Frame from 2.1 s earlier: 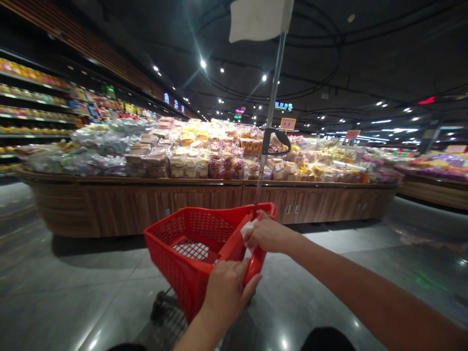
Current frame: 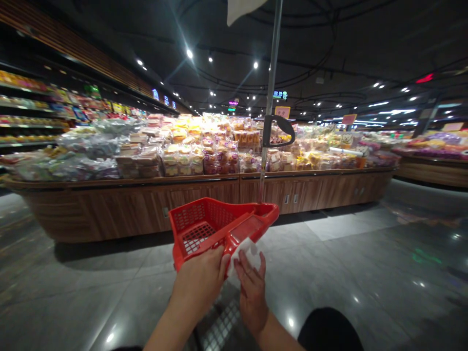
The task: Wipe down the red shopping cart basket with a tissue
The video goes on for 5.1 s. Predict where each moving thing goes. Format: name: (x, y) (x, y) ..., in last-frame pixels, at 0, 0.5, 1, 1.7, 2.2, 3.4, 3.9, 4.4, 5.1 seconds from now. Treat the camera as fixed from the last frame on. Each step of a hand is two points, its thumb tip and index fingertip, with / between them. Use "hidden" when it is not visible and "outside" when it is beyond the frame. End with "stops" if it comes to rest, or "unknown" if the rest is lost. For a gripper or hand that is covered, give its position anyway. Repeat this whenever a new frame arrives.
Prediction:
white tissue: (246, 254) (262, 242) (246, 232) (248, 216) (243, 232) (259, 226) (251, 229) (257, 235) (264, 245)
left hand: (226, 255)/(226, 252) (222, 258)/(224, 251) (227, 265)/(224, 255) (226, 264)/(220, 255) (224, 264)/(220, 257) (212, 265)/(206, 246) (232, 257)/(224, 236) (226, 259)/(218, 236) (223, 258)/(216, 235)
right hand: (248, 276)/(237, 258) (262, 260)/(257, 239) (258, 236)/(240, 232) (251, 215)/(249, 221) (253, 237)/(235, 237) (266, 235)/(251, 224) (254, 229)/(255, 240) unknown

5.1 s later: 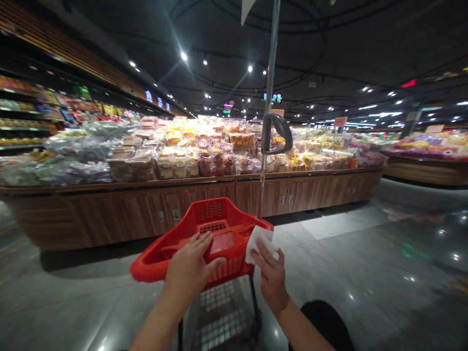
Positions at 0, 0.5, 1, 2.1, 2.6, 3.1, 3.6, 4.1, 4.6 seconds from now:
white tissue: (260, 245) (261, 241) (261, 234) (241, 233) (260, 229) (266, 230) (269, 229) (266, 231) (259, 221)
left hand: (219, 258)/(213, 236) (217, 257)/(211, 234) (215, 257)/(209, 234) (216, 257)/(209, 234) (212, 258)/(208, 234) stops
right hand: (265, 264)/(250, 254) (268, 255)/(254, 255) (270, 245)/(262, 251) (240, 232)/(238, 237) (272, 232)/(261, 231) (273, 240)/(265, 227) (271, 231)/(268, 227) (262, 225)/(259, 230) (262, 221)/(260, 226)

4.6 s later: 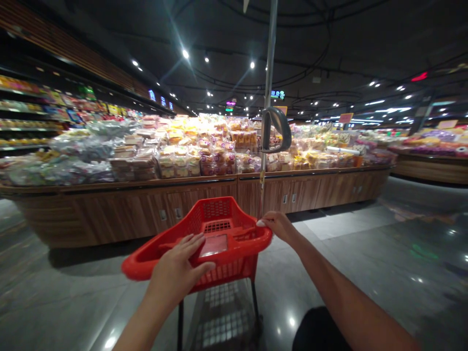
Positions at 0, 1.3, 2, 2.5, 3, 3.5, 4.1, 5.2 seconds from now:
red shopping cart: (214, 242) (211, 243) (202, 249) (208, 253) (209, 252) (210, 250) (210, 251) (226, 253)
white tissue: (261, 223) (251, 244) (263, 231) (267, 245) (260, 256) (249, 260) (247, 252) (235, 258)
left hand: (210, 262)/(204, 237) (226, 259)/(215, 238) (206, 281)/(196, 250) (197, 283)/(192, 250) (217, 293)/(223, 266) (235, 286)/(234, 278) (224, 290)/(217, 283) (187, 289)/(186, 276)
right hand: (263, 223)/(262, 228) (256, 250)/(251, 250) (264, 228)/(262, 230) (270, 246)/(266, 240) (264, 261)/(261, 256) (257, 270)/(249, 267) (252, 252)/(242, 249) (246, 263)/(232, 260)

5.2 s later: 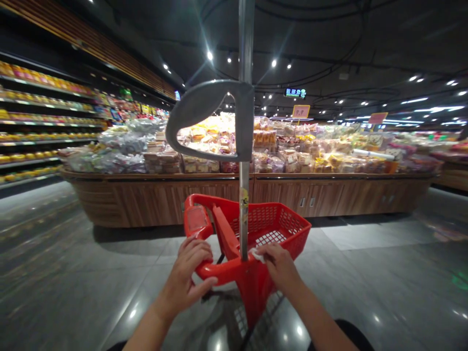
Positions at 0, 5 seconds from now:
red shopping cart: (250, 249) (255, 259)
white tissue: (257, 255) (223, 237)
left hand: (215, 278)/(214, 265) (210, 267)/(206, 261)
right hand: (268, 261)/(254, 257) (231, 241)/(219, 247)

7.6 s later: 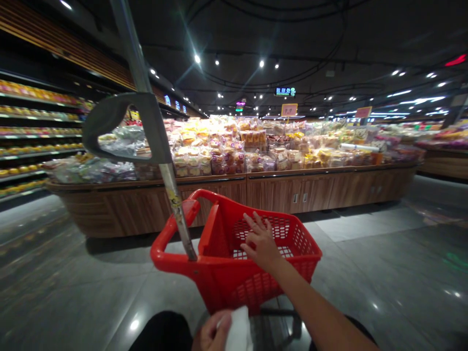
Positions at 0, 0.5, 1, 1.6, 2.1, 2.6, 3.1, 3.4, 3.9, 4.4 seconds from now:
white tissue: hidden (243, 329) (237, 335) (241, 344) (252, 296) (221, 260) (210, 260) (218, 258) (238, 259) (239, 259)
right hand: (245, 245)/(247, 250) (246, 324)/(247, 320) (233, 350)/(232, 322) (250, 325)/(248, 330) (251, 296)/(248, 289) (229, 268)/(217, 257) (222, 271)/(211, 256) (227, 270)/(215, 258) (248, 270)/(238, 256) (249, 270)/(239, 256)

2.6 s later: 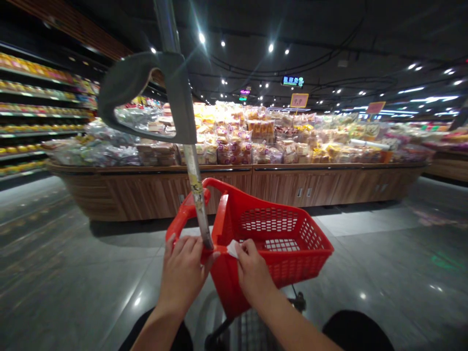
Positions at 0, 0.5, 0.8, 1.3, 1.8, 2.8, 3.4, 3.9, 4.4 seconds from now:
red shopping cart: (255, 245) (253, 242) (252, 240) (252, 241) (250, 241) (245, 241) (243, 240) (238, 241) (235, 240)
white tissue: (234, 249) (223, 248) (231, 247) (249, 248) (250, 249) (257, 251) (290, 251) (288, 254) (300, 255)
left hand: (213, 251)/(206, 243) (211, 251)/(206, 246) (210, 250)/(205, 246) (207, 249)/(204, 245) (208, 247)/(202, 243) (204, 249)/(191, 232) (243, 247)/(242, 244) (234, 245)/(235, 244) (232, 245)/(231, 242)
right hand: (242, 257)/(230, 246) (236, 259)/(224, 244) (240, 258)/(228, 247) (260, 260)/(249, 245) (261, 259)/(250, 245) (266, 261)/(256, 246) (293, 258)/(283, 249) (294, 262)/(283, 250) (304, 263)/(294, 252)

